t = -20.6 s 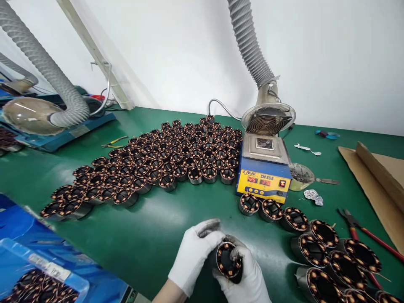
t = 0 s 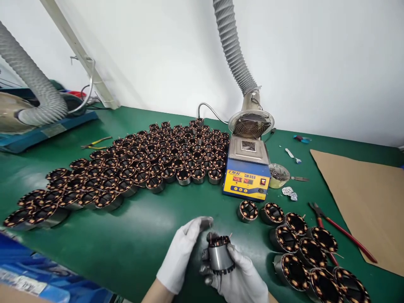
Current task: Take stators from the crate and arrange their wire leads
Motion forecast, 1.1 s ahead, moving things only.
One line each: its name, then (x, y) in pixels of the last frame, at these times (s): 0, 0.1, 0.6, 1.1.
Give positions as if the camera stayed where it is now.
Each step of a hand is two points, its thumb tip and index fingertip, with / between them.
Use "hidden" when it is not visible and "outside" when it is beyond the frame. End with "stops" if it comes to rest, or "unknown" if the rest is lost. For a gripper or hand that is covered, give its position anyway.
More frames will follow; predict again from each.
steel stator with copper windings: (220, 254) (217, 252) (224, 251) (218, 263)
left hand: (210, 226)/(216, 225) (218, 235)/(220, 230) (223, 267)/(218, 230) (214, 235)/(213, 232)
right hand: (228, 248)/(210, 245) (226, 248)/(213, 241) (232, 238)/(208, 243) (225, 258)/(210, 245)

